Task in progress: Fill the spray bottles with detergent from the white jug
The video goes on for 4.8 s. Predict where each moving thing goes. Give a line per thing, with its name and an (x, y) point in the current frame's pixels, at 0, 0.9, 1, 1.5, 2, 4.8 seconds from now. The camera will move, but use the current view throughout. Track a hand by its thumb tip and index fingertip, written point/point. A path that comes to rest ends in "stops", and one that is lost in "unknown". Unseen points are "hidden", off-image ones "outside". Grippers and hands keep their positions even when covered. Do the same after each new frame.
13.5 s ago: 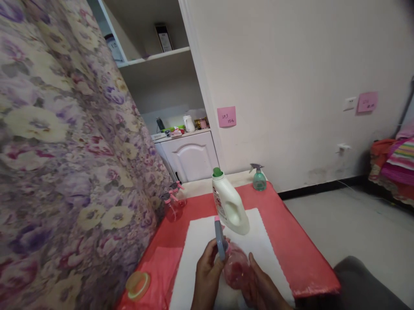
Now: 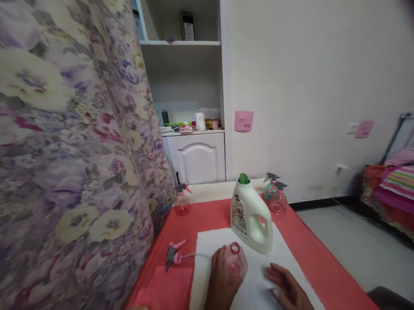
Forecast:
clear pink spray bottle body: (235, 263) (234, 261) (234, 261) (233, 260) (231, 263) (229, 271)
white detergent jug with green spout: (250, 216) (249, 214) (249, 214) (253, 209) (286, 230) (307, 261)
left hand: (234, 272)/(226, 248) (231, 267)/(223, 248) (230, 266)/(223, 248) (230, 265)/(223, 245) (229, 255)/(227, 239) (236, 253)/(237, 245)
right hand: (274, 286)/(270, 268) (260, 213)/(264, 224) (259, 212)/(264, 225) (257, 200)/(266, 215) (287, 219)/(301, 230) (291, 258)/(303, 253)

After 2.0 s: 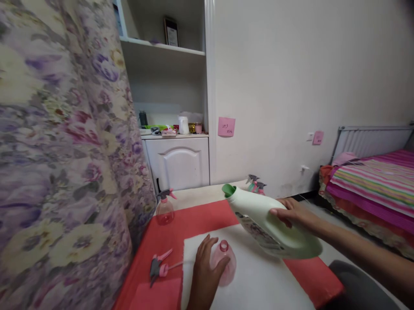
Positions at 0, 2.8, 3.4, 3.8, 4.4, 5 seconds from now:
white detergent jug with green spout: (270, 224) (287, 247) (287, 246) (287, 245) (287, 242) (287, 241)
left hand: (222, 257)/(218, 241) (228, 253)/(229, 245) stops
right hand: (272, 212)/(283, 220) (277, 246)/(286, 240) (276, 243)/(285, 237) (276, 242)/(283, 237) (275, 242)/(283, 235) (276, 241)/(284, 233)

